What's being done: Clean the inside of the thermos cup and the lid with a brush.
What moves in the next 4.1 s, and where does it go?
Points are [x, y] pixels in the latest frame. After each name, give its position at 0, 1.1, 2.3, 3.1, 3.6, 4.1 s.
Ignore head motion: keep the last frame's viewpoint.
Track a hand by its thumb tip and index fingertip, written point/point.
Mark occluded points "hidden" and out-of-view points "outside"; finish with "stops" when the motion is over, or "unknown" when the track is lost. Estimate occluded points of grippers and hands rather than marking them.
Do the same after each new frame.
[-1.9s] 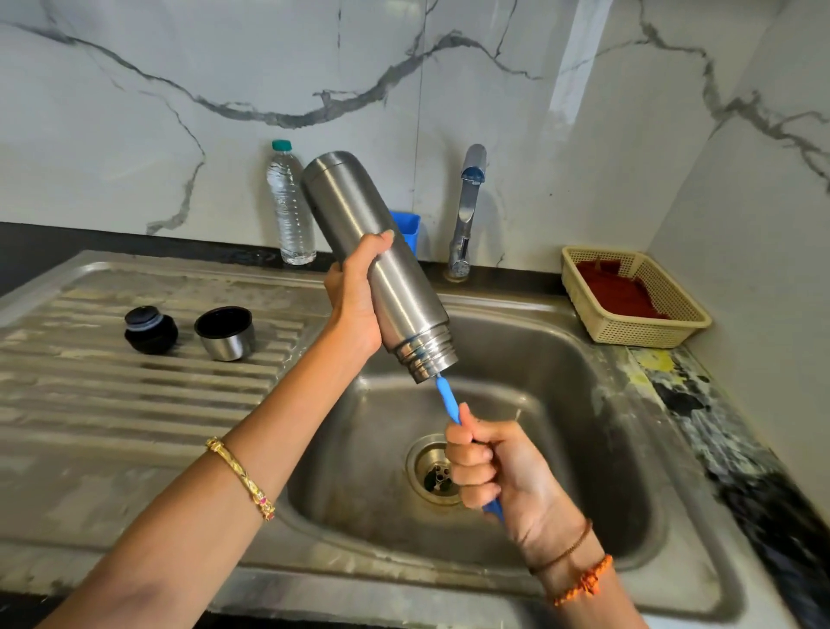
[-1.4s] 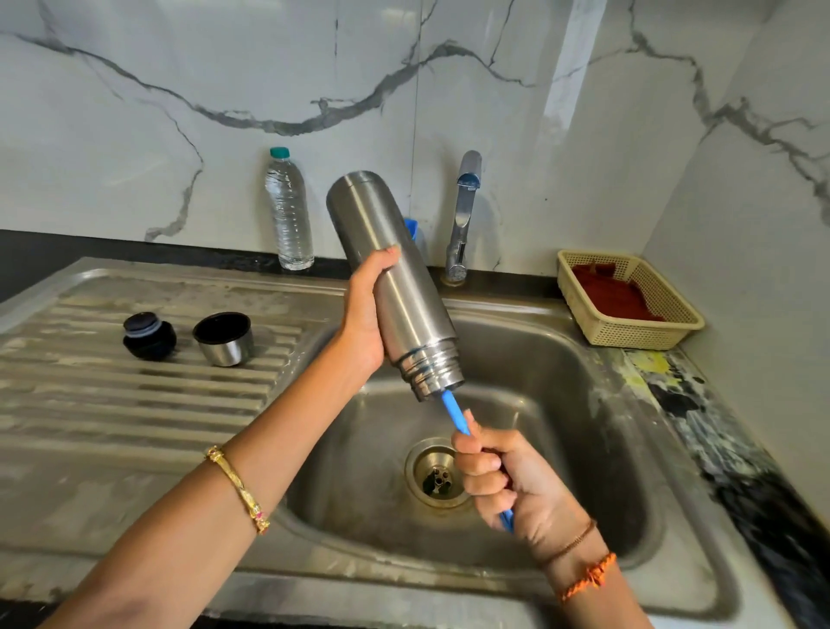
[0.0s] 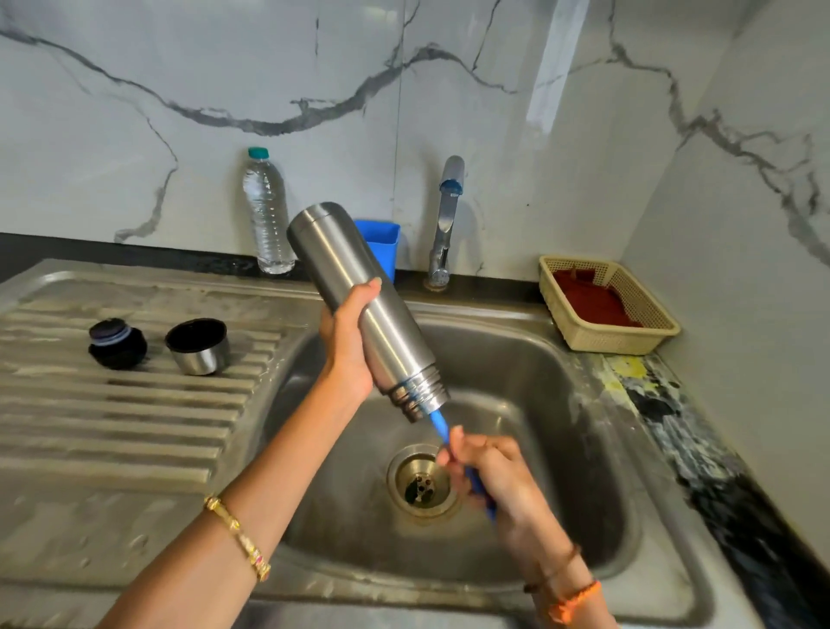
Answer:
stainless steel thermos: [367, 309] [298, 209] [266, 163] [256, 171] [261, 170] [249, 164]
blue and white bottle brush: [440, 423] [403, 328] [407, 328] [418, 329] [445, 321] [420, 358]
left hand: [384, 287]/[380, 291] [308, 170]/[313, 194] [271, 126]/[286, 144] [261, 134]/[276, 158] [268, 135]/[283, 157] [253, 122]/[271, 145]
right hand: [442, 421]/[437, 476] [446, 341]/[446, 384] [432, 368]/[447, 406] [453, 381]/[458, 402] [484, 367]/[490, 391] [469, 384]/[493, 437]

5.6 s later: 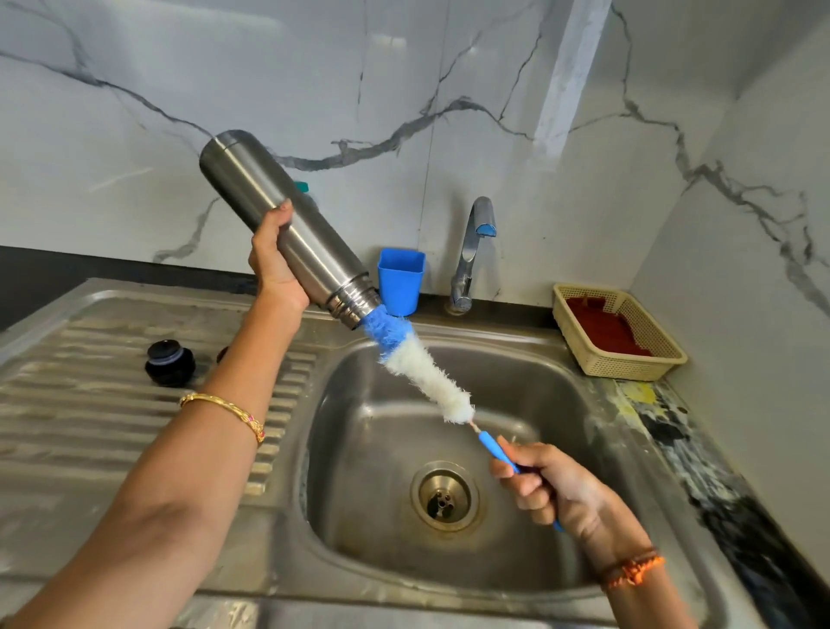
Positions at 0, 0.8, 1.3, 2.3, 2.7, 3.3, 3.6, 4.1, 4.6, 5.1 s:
stainless steel thermos: [288, 228] [292, 241] [300, 259] [295, 302] [255, 266] [253, 313] [255, 281] [230, 294] [239, 268] [248, 246]
blue and white bottle brush: [453, 402] [495, 423] [504, 396] [482, 406] [419, 354] [351, 356] [360, 386] [342, 418] [375, 396] [377, 386]
left hand: [300, 204]/[306, 213] [289, 211]/[296, 229] [299, 215]/[291, 242] [307, 276]/[297, 277] [273, 240]/[249, 246] [261, 289]/[260, 287] [264, 254]/[262, 255] [229, 255]/[229, 274] [225, 257]/[238, 254] [215, 212]/[229, 226]
right hand: [493, 438]/[510, 471] [532, 456]/[560, 496] [516, 460]/[495, 474] [494, 486]/[492, 466] [430, 414]/[421, 399] [353, 410]/[325, 429] [357, 441]/[355, 435] [346, 468]/[331, 496] [377, 452]/[348, 455] [383, 437]/[355, 440]

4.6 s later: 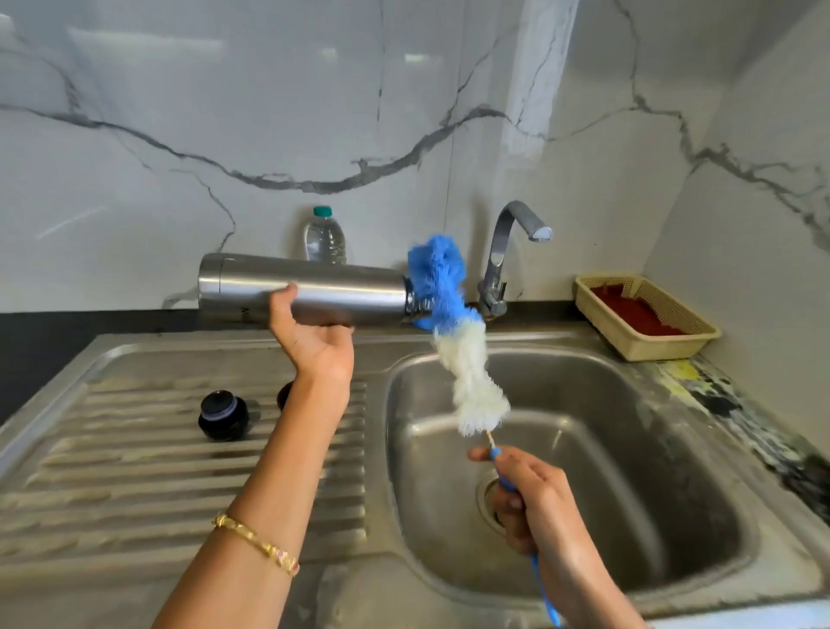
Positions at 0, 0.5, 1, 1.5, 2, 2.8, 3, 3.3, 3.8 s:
stainless steel thermos: [316, 292] [313, 267] [315, 253] [321, 271] [309, 241] [304, 229] [295, 250] [289, 259] [282, 261]
blue and white bottle brush: [481, 406] [482, 396] [480, 379] [464, 392] [500, 340] [476, 310] [477, 355] [441, 373] [459, 372]
left hand: [307, 281]/[309, 276] [286, 235]/[286, 248] [298, 230]/[303, 232] [283, 230]/[295, 251] [312, 229]/[305, 235] [298, 210]/[294, 210] [288, 229]/[279, 243] [282, 231]/[278, 246] [266, 219]/[268, 240]
right hand: [495, 463]/[470, 471] [499, 447]/[474, 454] [499, 430]/[475, 434] [481, 427]/[457, 429] [511, 391]/[487, 397] [494, 352]/[471, 359] [491, 404]/[466, 409] [472, 404]/[449, 414] [479, 415]/[454, 417]

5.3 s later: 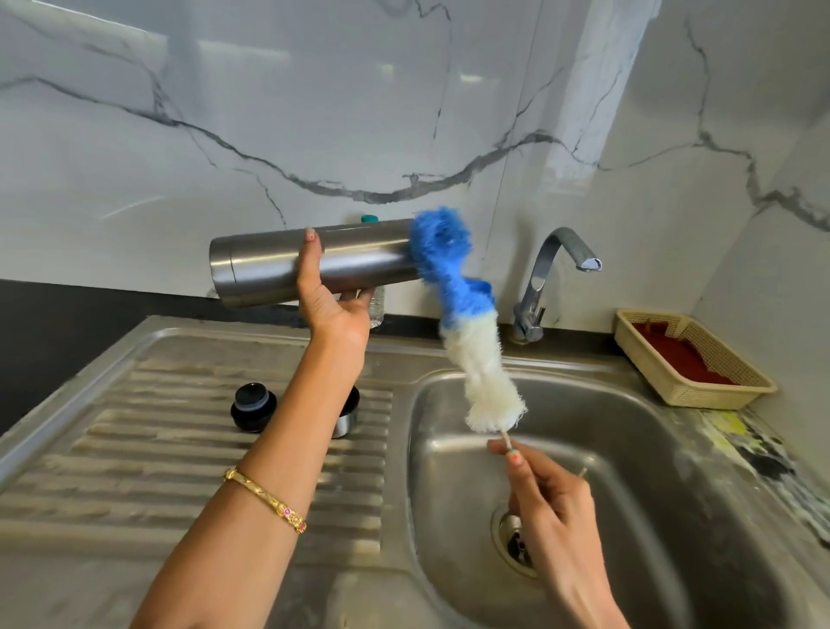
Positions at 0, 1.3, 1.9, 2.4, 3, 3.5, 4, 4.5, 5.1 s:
stainless steel thermos: [329, 259] [335, 260] [334, 254] [345, 267] [341, 270] [343, 246] [380, 289] [401, 379] [379, 362]
blue and white bottle brush: [494, 402] [494, 391] [513, 389] [490, 389] [494, 414] [501, 384] [573, 353] [550, 400] [506, 399]
left hand: [324, 234]/[321, 243] [330, 237]/[328, 251] [330, 232]/[338, 249] [326, 232]/[342, 247] [339, 235]/[343, 254] [348, 229]/[343, 239] [378, 245]/[376, 283] [455, 349]/[394, 330] [343, 352]/[381, 387]
right hand: [506, 443]/[484, 442] [501, 445]/[481, 432] [522, 441]/[499, 429] [504, 443]/[482, 430] [512, 459]/[491, 449] [512, 445]/[487, 424] [578, 399]/[551, 400] [567, 439]/[542, 445] [516, 438]/[491, 443]

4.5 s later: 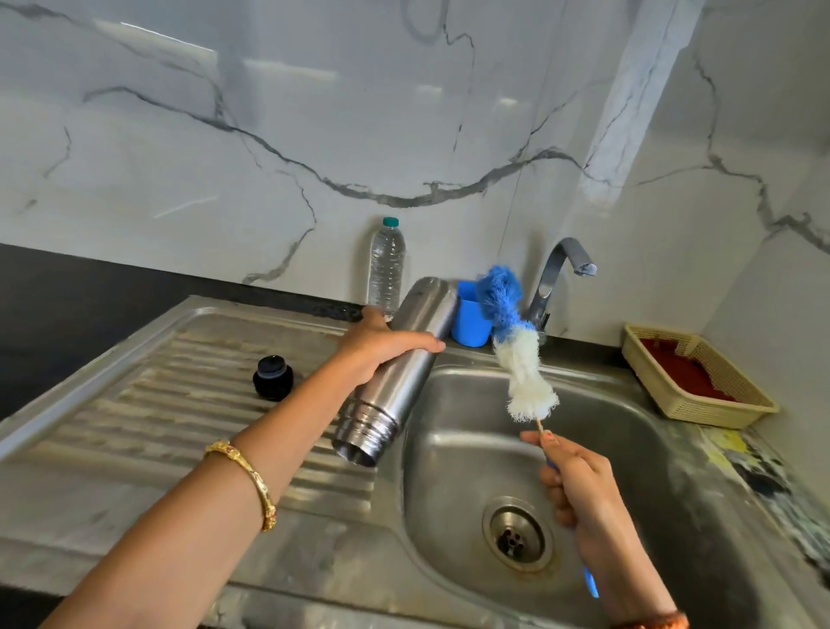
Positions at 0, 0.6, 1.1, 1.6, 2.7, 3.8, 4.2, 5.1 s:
stainless steel thermos: [398, 367] [380, 350] [345, 365] [340, 374] [319, 379] [229, 400] stops
blue and white bottle brush: [532, 397] [491, 392] [469, 399] [463, 430] [355, 514] [314, 596] [299, 612] [258, 534]
left hand: [448, 343]/[396, 324] [348, 336]/[380, 375] [297, 371]/[342, 408] [300, 383]/[361, 400] [355, 320]/[343, 286] [238, 332]/[220, 309] [237, 342]/[228, 316] [238, 341]/[226, 319]
right hand: [544, 434]/[521, 437] [498, 429]/[474, 431] [476, 440]/[450, 437] [468, 473]/[444, 471] [351, 601]/[309, 578] outside/[298, 623] outside outside/[205, 612]

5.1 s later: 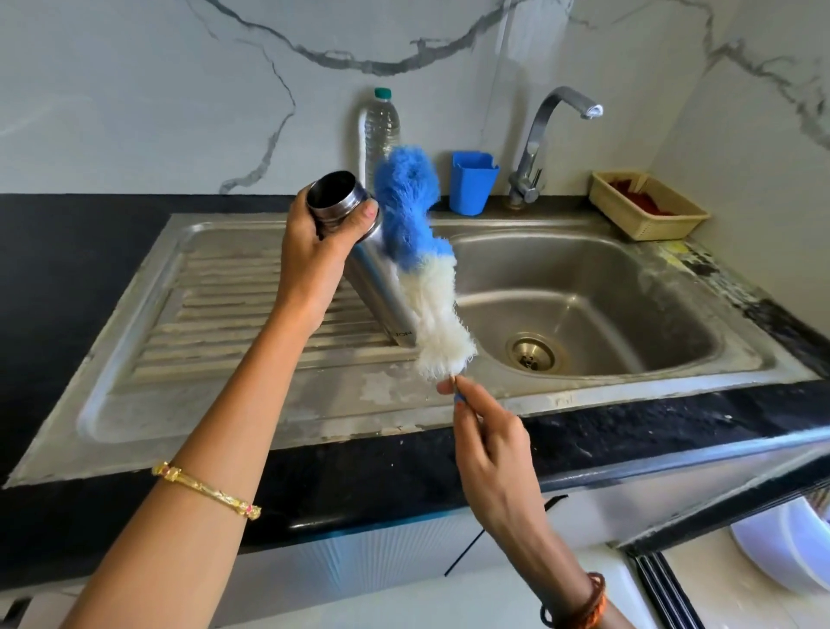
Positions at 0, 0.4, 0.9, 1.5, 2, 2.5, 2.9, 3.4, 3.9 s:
stainless steel thermos: [371, 265] [372, 279] [379, 274] [382, 273] [373, 285] [368, 291] [362, 286] [382, 286] [382, 280]
blue and white bottle brush: [445, 348] [439, 353] [456, 369] [459, 373] [431, 355] [428, 369] [438, 374] [464, 391] [472, 381]
left hand: [376, 208]/[355, 192] [359, 216]/[332, 205] [368, 217]/[326, 203] [388, 218]/[338, 191] [380, 219]/[332, 204] [350, 232]/[316, 217] [353, 246]/[305, 213] [381, 231]/[337, 208] [379, 229]/[337, 204]
right hand: [464, 405]/[433, 398] [456, 407]/[429, 398] [472, 416]/[447, 404] [474, 419]/[445, 409] [451, 406]/[423, 400] [444, 423]/[414, 406] [456, 427]/[425, 413] [478, 432]/[454, 416] [484, 420]/[458, 409]

